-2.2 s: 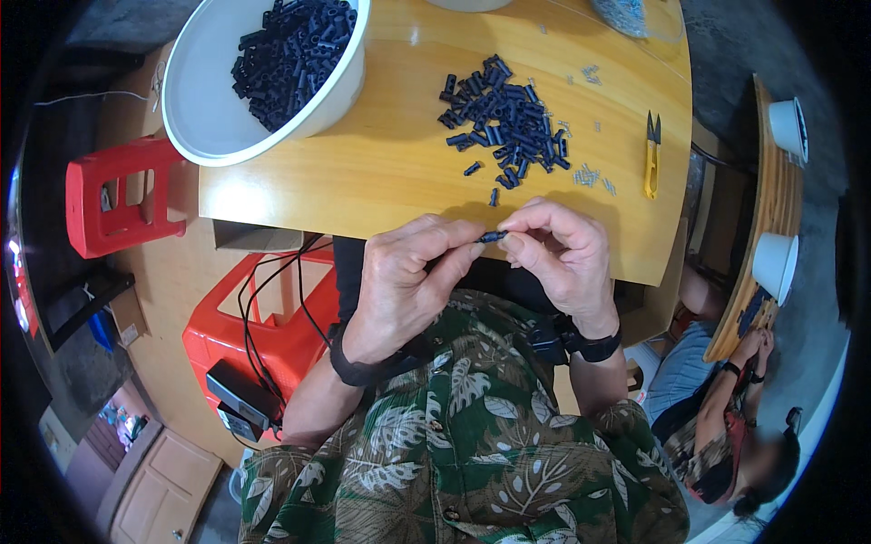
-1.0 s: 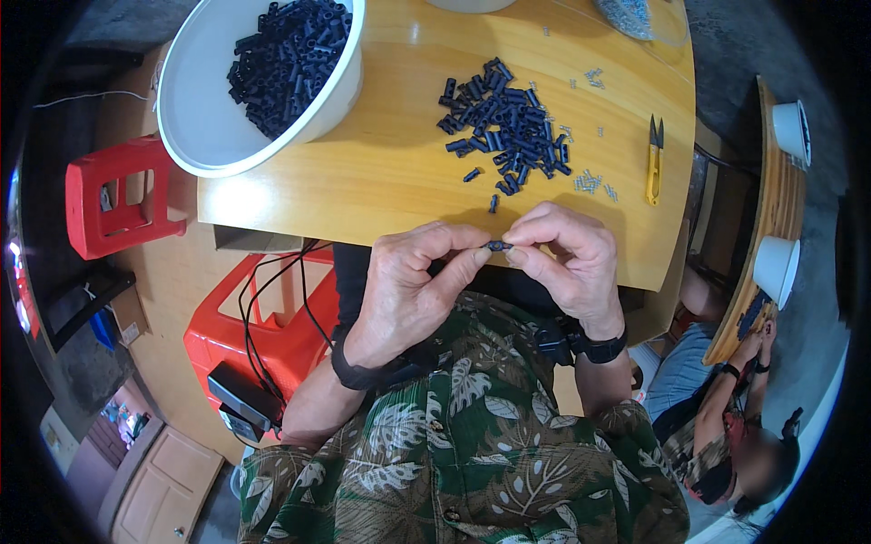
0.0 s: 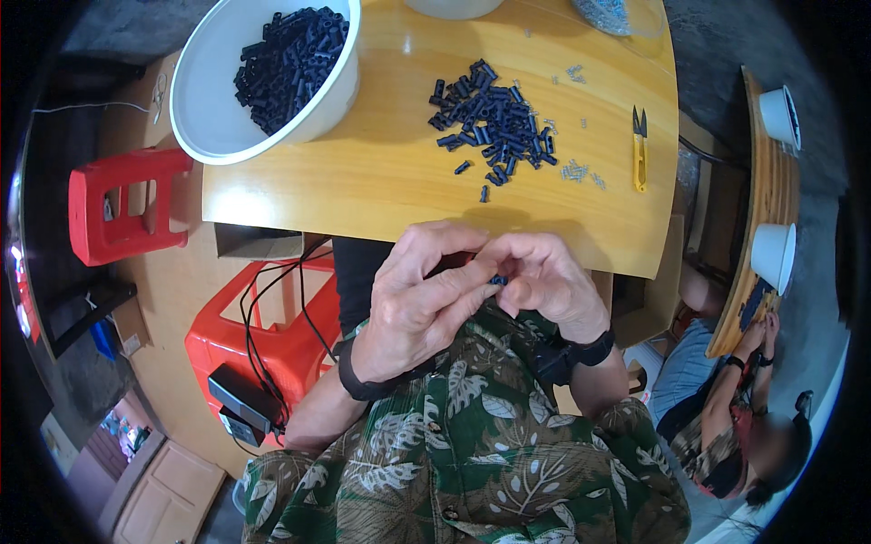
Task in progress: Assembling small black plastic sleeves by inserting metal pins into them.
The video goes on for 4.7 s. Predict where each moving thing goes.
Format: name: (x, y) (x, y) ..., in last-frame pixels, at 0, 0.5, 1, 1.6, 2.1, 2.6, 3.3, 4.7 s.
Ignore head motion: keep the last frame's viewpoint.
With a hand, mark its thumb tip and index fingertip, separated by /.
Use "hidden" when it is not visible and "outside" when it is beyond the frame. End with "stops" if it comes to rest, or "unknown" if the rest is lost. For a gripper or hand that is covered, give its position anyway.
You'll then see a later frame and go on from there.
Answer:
black plastic sleeve: (498, 280) (466, 274) (436, 268) hidden hidden hidden hidden hidden
left hand: (488, 290)/(489, 265) (483, 314)/(491, 289) (431, 282)/(427, 265) (235, 262)/(243, 249) (425, 189)/(425, 174) (439, 155)/(442, 140) (469, 270)/(466, 250) (472, 280)/(479, 257)
right hand: (504, 291)/(480, 273) (492, 321)/(454, 278) (487, 261)/(488, 229) (536, 208)/(535, 207) (524, 206)/(528, 208) (517, 206)/(519, 208) (486, 265)/(494, 253) (491, 268)/(488, 261)

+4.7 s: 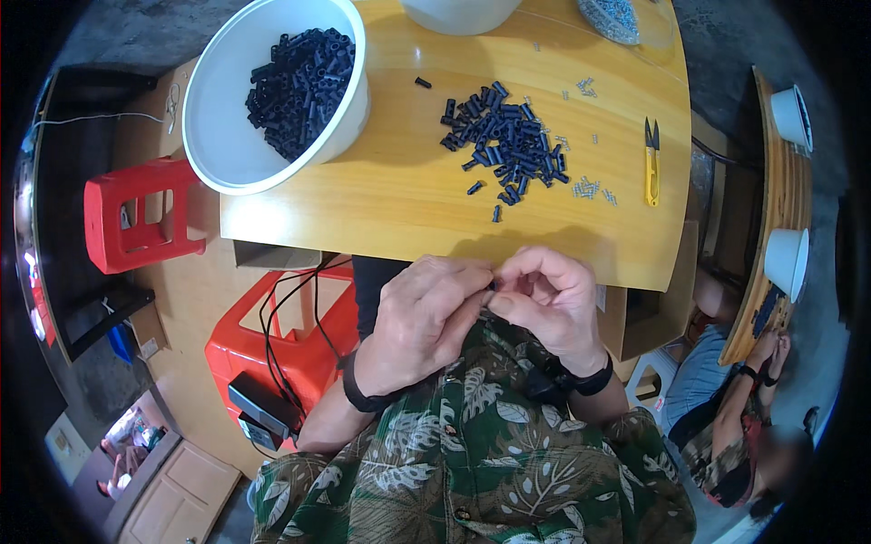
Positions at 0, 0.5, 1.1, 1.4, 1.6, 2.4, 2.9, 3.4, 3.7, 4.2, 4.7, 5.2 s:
black plastic sleeve: (491, 286) (505, 273) (484, 266) (486, 262) (484, 261) (495, 297) (494, 304) (492, 304) (500, 313) (479, 284) (470, 273) (488, 292)
small metal spring: (595, 139) (595, 139) (595, 139) (595, 139) (594, 137) (542, 288) (509, 305) (502, 305) hidden hidden hidden hidden
black plastic plunger pin: (497, 214) (497, 214) (497, 214) (497, 214) (497, 214) (497, 214) (497, 214) (497, 214) (497, 214) (497, 214) (496, 211) (519, 277)
left hand: (483, 298)/(489, 278) (486, 291)/(492, 264) (469, 273)/(474, 259) (473, 269)/(474, 256) (472, 270)/(473, 257) (486, 310)/(483, 292) (483, 314)/(484, 297) (479, 313)/(481, 296) (488, 321)/(488, 309) (473, 295)/(467, 284) (465, 284)/(458, 272) (478, 300)/(475, 287)
right hand: (501, 288)/(498, 280) (518, 273)/(513, 271) (579, 210)/(580, 209) (604, 151)/(606, 148) (597, 144)/(598, 142) (545, 292)/(543, 281) (517, 305)/(522, 289) (513, 303)/(511, 285) (517, 311)/(517, 284) (514, 256)/(517, 251) (498, 223)/(509, 219) (529, 281)/(523, 268)

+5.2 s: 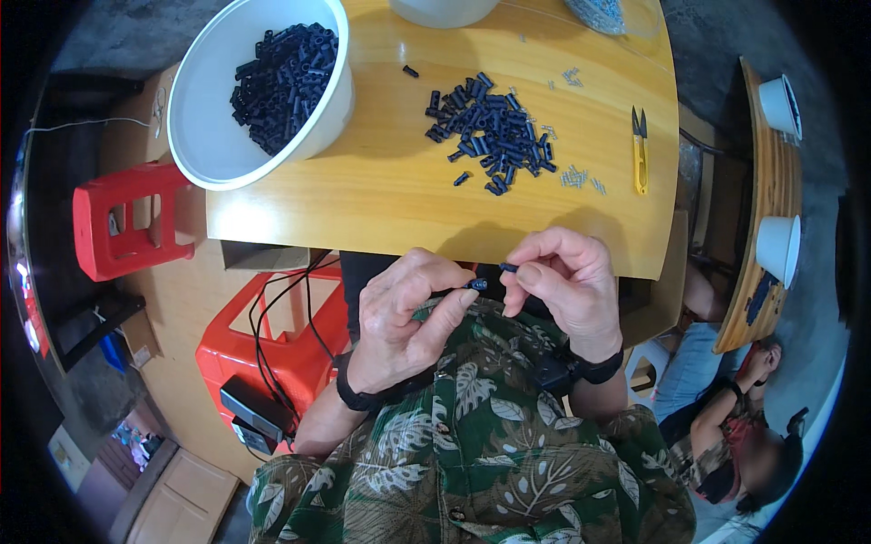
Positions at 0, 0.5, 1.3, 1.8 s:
black plastic plunger pin: (509, 268) (509, 295) (501, 298) (497, 296)
left hand: (468, 293)/(464, 280) (475, 306)/(472, 289) stops
right hand: (519, 272)/(513, 259) (522, 296)/(519, 286) (514, 299)/(514, 293) (503, 298)/(500, 290)

